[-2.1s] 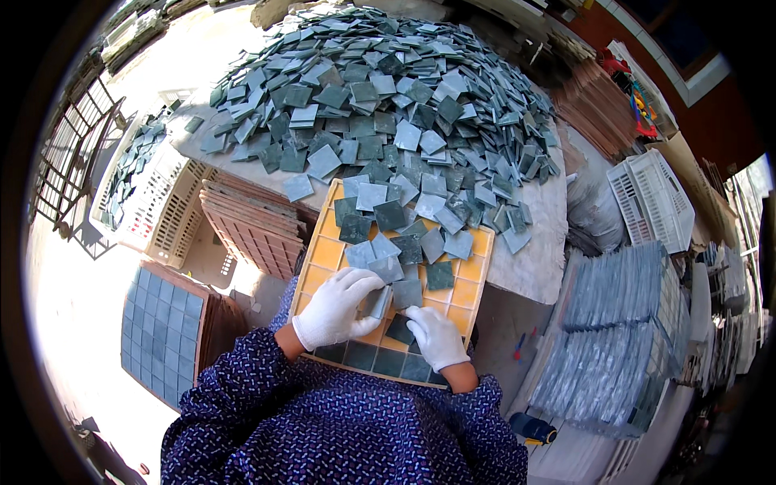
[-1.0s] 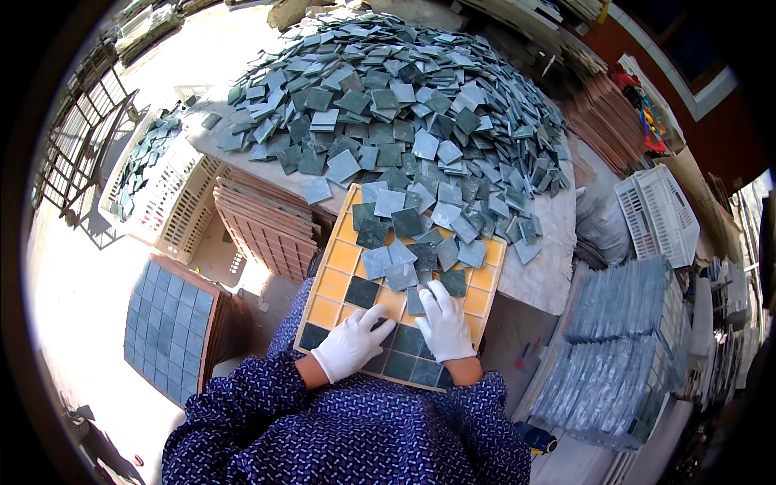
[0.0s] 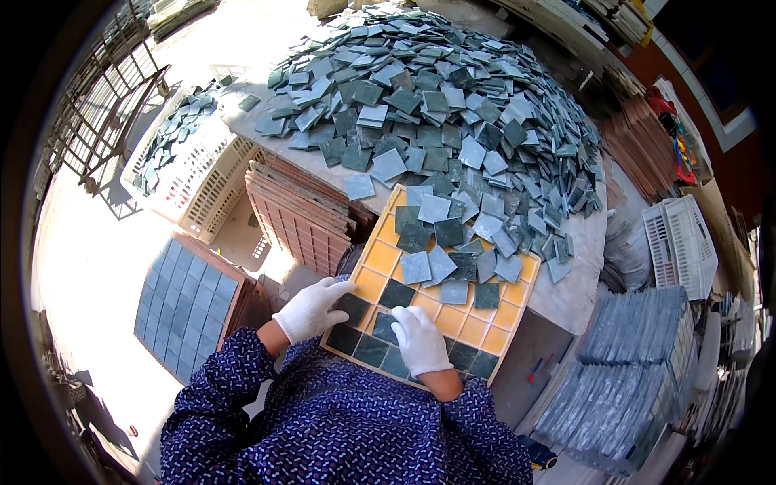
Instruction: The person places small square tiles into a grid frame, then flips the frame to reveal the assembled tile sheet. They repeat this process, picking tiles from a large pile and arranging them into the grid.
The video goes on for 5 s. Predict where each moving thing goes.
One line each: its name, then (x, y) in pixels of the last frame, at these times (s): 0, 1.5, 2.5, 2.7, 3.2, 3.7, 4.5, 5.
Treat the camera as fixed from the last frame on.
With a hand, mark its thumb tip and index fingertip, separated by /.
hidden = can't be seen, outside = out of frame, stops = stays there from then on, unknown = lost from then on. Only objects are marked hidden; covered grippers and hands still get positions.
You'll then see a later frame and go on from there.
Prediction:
blue-gray square tile: (416, 267) (417, 247) (368, 289) (368, 288) hidden hidden hidden hidden
green marbled square tile: (439, 263) (436, 272) (423, 312) stops
dark white-streaked square tile: hidden hidden (461, 269) (461, 269) (458, 263) (420, 252) (428, 291) (419, 298)
left hand: (345, 316)/(356, 284) (403, 264)/(419, 228) (358, 304)/(368, 274) (357, 302)/(370, 275) (389, 308)/(402, 285) (389, 310)/(398, 291) (397, 298)/(399, 271) (401, 297)/(408, 275)
right hand: (389, 329)/(394, 311) (457, 266)/(453, 257) (424, 330)/(429, 305) (419, 329)/(426, 307) (433, 294)/(442, 265) (426, 263)/(430, 245) (445, 291)/(445, 269) (432, 297)/(429, 289)

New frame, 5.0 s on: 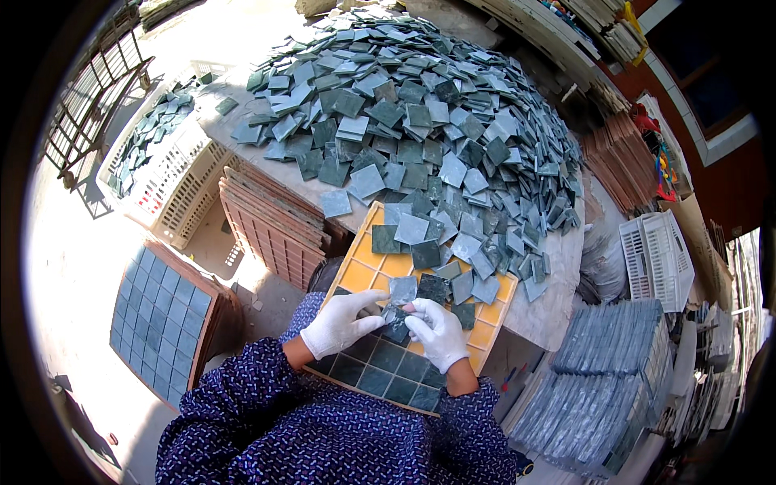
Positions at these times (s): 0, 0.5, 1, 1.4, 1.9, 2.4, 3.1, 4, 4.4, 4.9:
dark green square tile: (374, 319) (374, 319) (365, 322) (326, 303) (339, 303) stops
dark white-streaked square tile: (395, 316) (411, 315) (401, 312) (366, 315) hidden hidden hidden hidden hidden hidden
dark green square tile: (463, 315) (463, 315) (463, 315) (463, 315) (467, 339) (449, 341) (499, 323) (449, 335) (466, 321) (455, 323)
green square tile: (434, 289) (434, 289) (434, 289) (434, 289) (434, 289) (434, 289) (467, 316) (420, 339) (422, 340) (432, 343)
left hand: (378, 317)/(385, 294) (371, 323)/(376, 309) (357, 321)/(360, 308) (316, 302)/(315, 292) (383, 345)/(390, 304) (398, 342)/(413, 307) (448, 336)/(468, 311) (403, 355)/(425, 321) (404, 351)/(421, 327) (427, 337)/(439, 316)
right hand: (409, 317)/(406, 308) (427, 310)/(425, 303) (413, 308)/(414, 299) (370, 328)/(377, 310) (469, 338)/(471, 330) (448, 334)/(448, 323) (502, 320)/(502, 312) (445, 341)/(454, 321) (453, 332)/(468, 309) (445, 339)/(462, 311)

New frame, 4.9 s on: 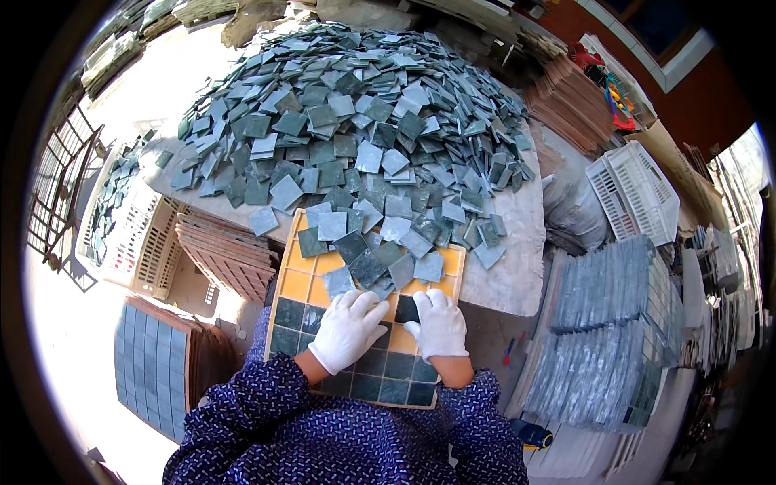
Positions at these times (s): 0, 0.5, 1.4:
gray square tile: (401, 270) (405, 264) (395, 346)
gray-green square tile: (429, 267) (431, 267) (437, 336)
left hand: (380, 329)/(385, 306) (400, 283)/(402, 248) (387, 361)/(398, 329)
right hand: (408, 328)/(418, 295) (435, 274)/(442, 238) (441, 335)/(440, 322)

